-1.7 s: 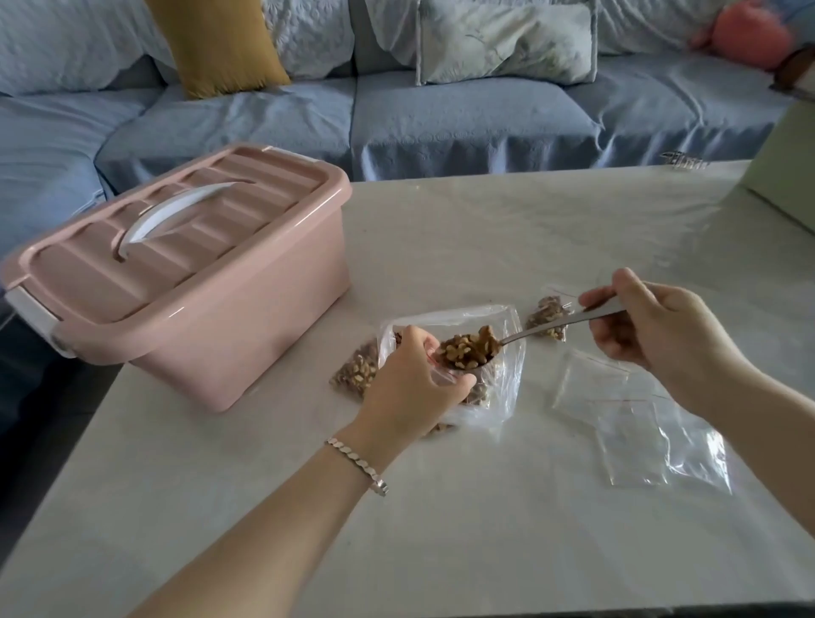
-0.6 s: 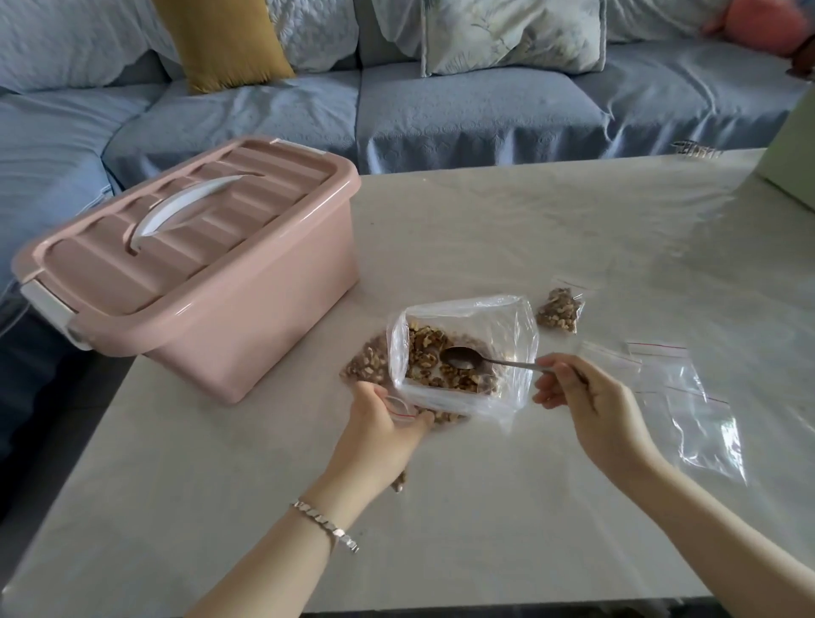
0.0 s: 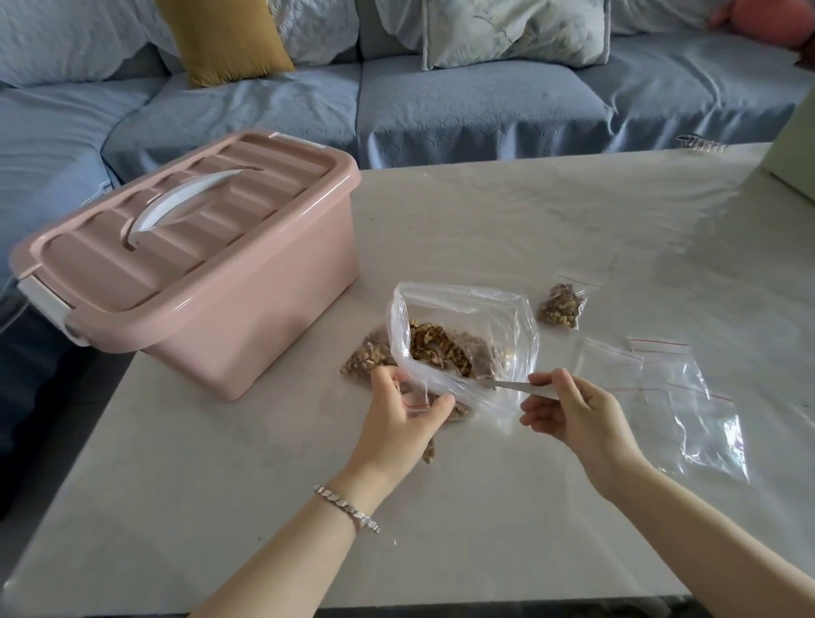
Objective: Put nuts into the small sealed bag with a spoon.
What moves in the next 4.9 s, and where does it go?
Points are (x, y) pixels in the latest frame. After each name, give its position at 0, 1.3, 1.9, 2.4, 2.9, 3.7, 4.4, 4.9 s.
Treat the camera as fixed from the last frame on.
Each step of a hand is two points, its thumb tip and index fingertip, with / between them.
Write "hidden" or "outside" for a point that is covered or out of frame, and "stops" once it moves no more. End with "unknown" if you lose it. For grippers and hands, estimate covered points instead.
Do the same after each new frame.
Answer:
metal spoon: (507, 385) (511, 314) (509, 366) (513, 392) (541, 330) (518, 317) (503, 376) (534, 317)
small zip bag: (418, 408) (462, 368) (412, 436) (424, 419) (410, 376) (420, 389) (417, 409) (418, 374)
left hand: (451, 398)/(418, 377) (492, 360)/(449, 337) (443, 410)/(404, 397) (453, 405)/(419, 385) (444, 375)/(408, 353) (450, 387)/(409, 369) (449, 405)/(414, 384) (447, 373)/(408, 355)
right hand: (553, 370)/(527, 384) (555, 240)/(541, 298) (566, 350)/(543, 362) (568, 368)/(542, 389) (659, 285)/(613, 317) (595, 240)/(563, 300) (553, 339)/(531, 367) (658, 246)/(613, 295)

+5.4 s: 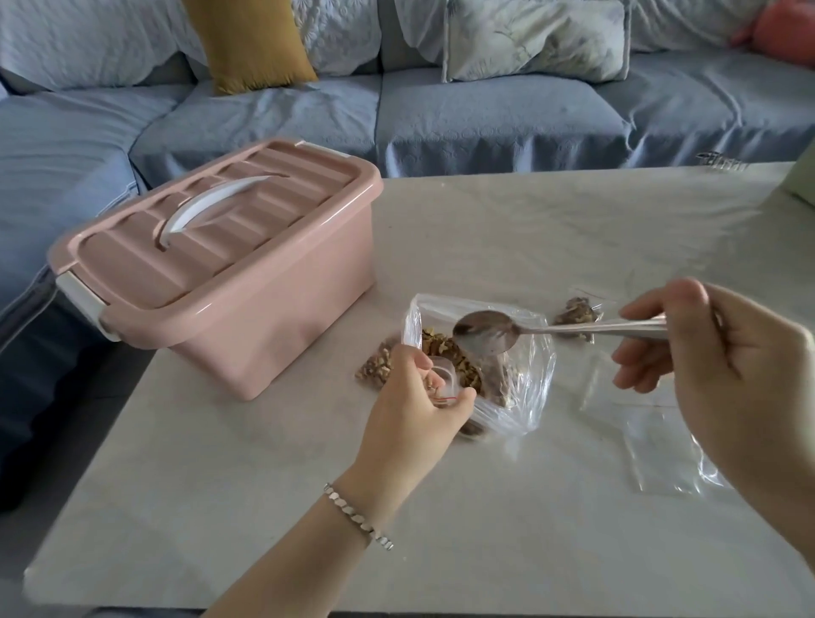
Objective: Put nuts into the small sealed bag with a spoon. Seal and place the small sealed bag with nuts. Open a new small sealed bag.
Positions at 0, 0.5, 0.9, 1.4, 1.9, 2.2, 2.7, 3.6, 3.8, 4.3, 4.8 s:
metal spoon: (554, 330) (531, 420) (538, 426) (547, 435) (547, 435) (547, 435) (547, 435) hidden hidden hidden hidden
small zip bag: (441, 385) (444, 403) (504, 407) (612, 312) (563, 314) stops
small zip bag: (609, 389) (609, 389) (609, 389) (609, 389) (609, 389) (609, 389) (638, 353) (522, 420) (529, 442) (518, 440) (521, 444)
left hand: (472, 383)/(432, 364) (480, 405)/(441, 386) (551, 414)/(493, 387) (486, 415)/(486, 410) (458, 421)/(457, 418) (467, 424)/(467, 422) (487, 424)/(486, 407) (506, 405)/(485, 410) (533, 417)/(520, 446) (516, 430)/(538, 448) (532, 450)/(539, 459)
right hand: (677, 270)/(623, 315) (559, 416)/(549, 419) (494, 420)/(494, 426) (629, 295)/(630, 301) (586, 303)/(585, 299) (611, 362)/(625, 339) (620, 366)/(630, 358) (525, 434)/(530, 421) (510, 440)/(521, 435) (513, 457)/(513, 446) (511, 474)/(525, 455)

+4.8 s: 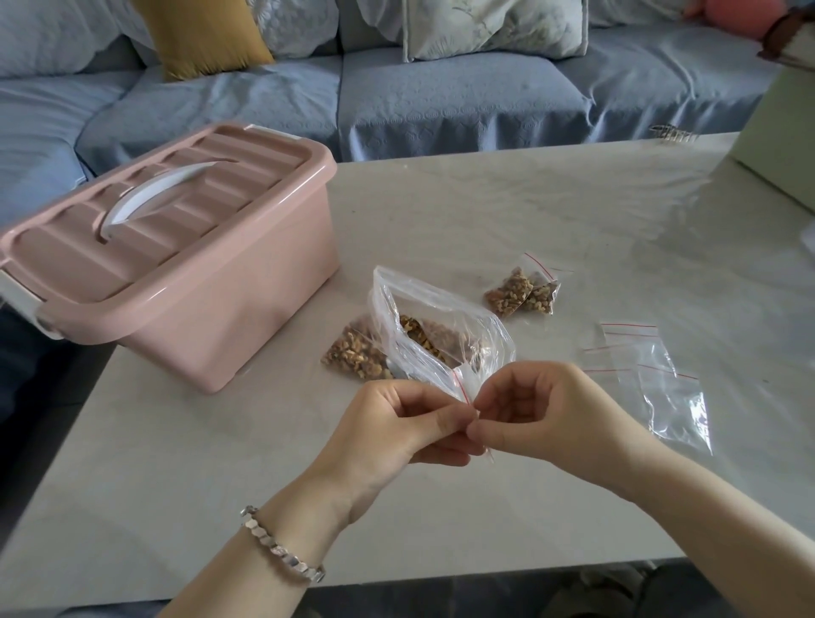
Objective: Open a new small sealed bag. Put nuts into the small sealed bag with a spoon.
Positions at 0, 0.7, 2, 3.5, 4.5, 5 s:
metal spoon: hidden hidden hidden (496, 404) (439, 334) (457, 368)
small zip bag: (471, 410) (477, 420) (462, 420) (409, 371) (358, 395) (375, 410)
left hand: (477, 414)/(485, 423) (461, 417)/(475, 430) (499, 434)/(470, 373) (433, 368)/(419, 307) (381, 395)/(380, 360) (399, 412)/(400, 372)
right hand: (460, 439)/(473, 420) (471, 424)/(472, 439) (466, 414)/(448, 405) (503, 412)/(503, 411) (474, 342)/(456, 335) (505, 373)/(487, 376)

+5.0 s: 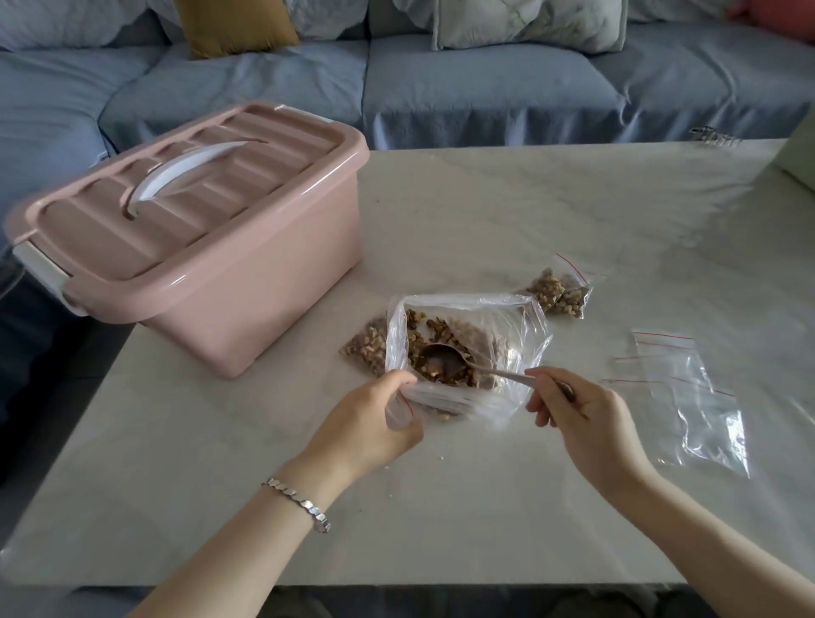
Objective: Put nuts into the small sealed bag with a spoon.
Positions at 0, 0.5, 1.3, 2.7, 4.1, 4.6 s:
metal spoon: (490, 371) (488, 361) (510, 395) (517, 325) (533, 408) (549, 353)
small zip bag: (400, 408) (404, 410) (389, 411) (465, 373) (443, 401) (437, 356)
left hand: (423, 411)/(425, 370) (428, 417)/(427, 396) (424, 423)/(416, 382) (496, 380)/(473, 344) (478, 392)/(456, 382) (486, 352)/(455, 320)
right hand: (536, 378)/(519, 380) (537, 389)/(520, 373) (551, 395)/(530, 400) (546, 276)/(530, 311) (588, 407)/(560, 413) (634, 338)/(606, 352)

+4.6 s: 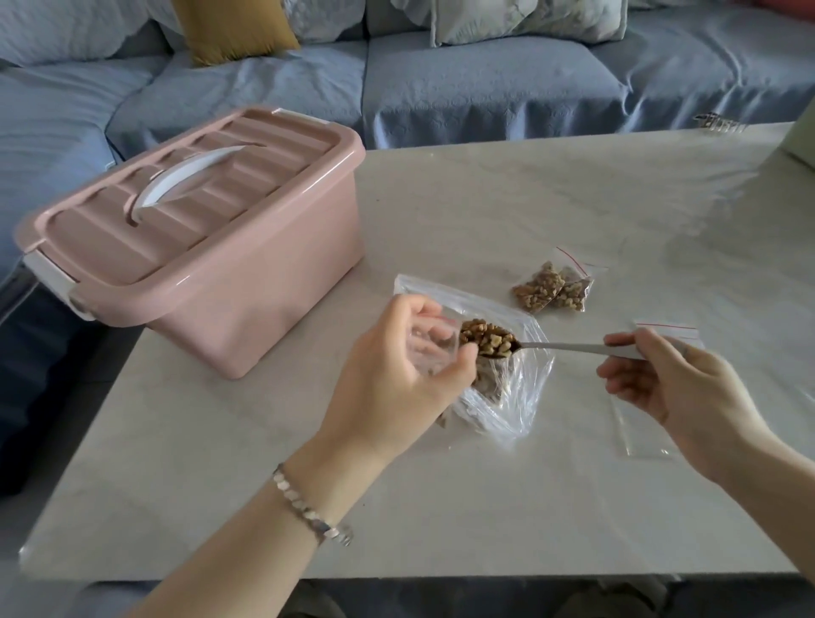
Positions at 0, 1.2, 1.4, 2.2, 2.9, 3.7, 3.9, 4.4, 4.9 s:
metal spoon: (548, 345) (522, 304) (544, 301) (541, 395) (549, 423) (567, 339) (545, 342) (513, 337) (567, 345)
small zip bag: (433, 350) (472, 365) (449, 363) (448, 423) (453, 421) (445, 391) (458, 390) (448, 392) (416, 392)
left hand: (481, 346)/(451, 315) (500, 368)/(480, 341) (479, 366)/(460, 345) (474, 388)/(455, 381) (470, 389)/(457, 378) (483, 389)/(453, 359) (491, 395)/(460, 357) (485, 398)/(457, 367) (454, 384)/(430, 369)
right hand: (634, 328)/(604, 343) (538, 243)/(533, 286) (602, 256)/(574, 284) (601, 403)/(572, 403) (599, 418)/(568, 428) (651, 286)/(616, 319) (611, 275)/(584, 318) (541, 270)/(533, 319) (658, 325)/(622, 346)

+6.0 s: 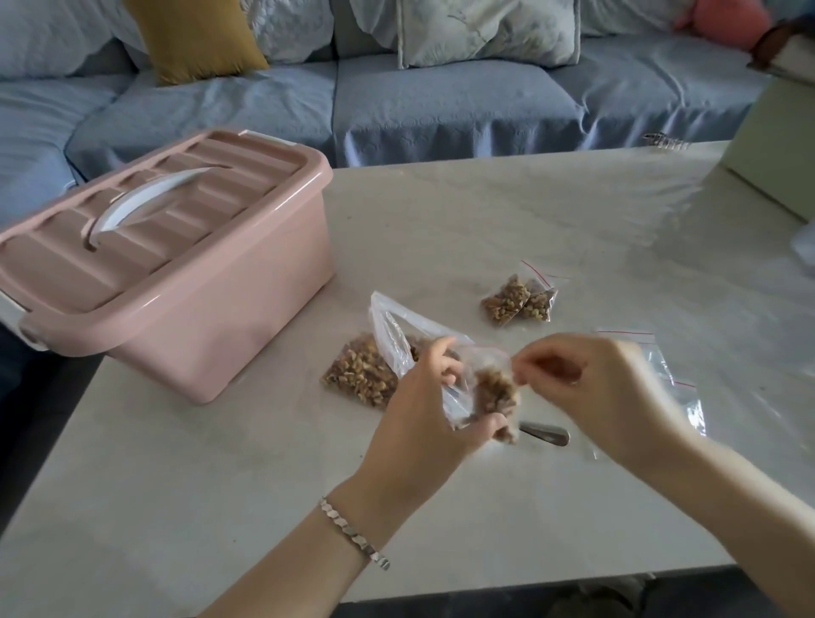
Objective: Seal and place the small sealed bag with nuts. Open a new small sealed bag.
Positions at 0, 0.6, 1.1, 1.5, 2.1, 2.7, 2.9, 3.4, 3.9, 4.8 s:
small zip bag: (494, 394) (544, 308) stops
small zip bag: (601, 418) (601, 418) (601, 418) (666, 428) (515, 436) (462, 463) (460, 473) (465, 485) (453, 478) (436, 502)
left hand: (509, 416)/(467, 341) (434, 419)/(434, 405) (445, 428)/(449, 423) (453, 431)/(460, 427) (469, 423)/(474, 429) (459, 408)/(452, 443) (453, 416)/(454, 453) (455, 431)/(459, 466) (444, 445)/(441, 492) (486, 479)/(458, 404)
right hand: (513, 373)/(510, 380) (577, 293)/(562, 292) (598, 399)/(594, 370) (592, 388)/(596, 382) (481, 430)/(477, 401) (443, 430)/(454, 422) (433, 443)/(454, 434) (458, 451)/(468, 468) (456, 447)/(472, 449) (444, 442)/(438, 454)

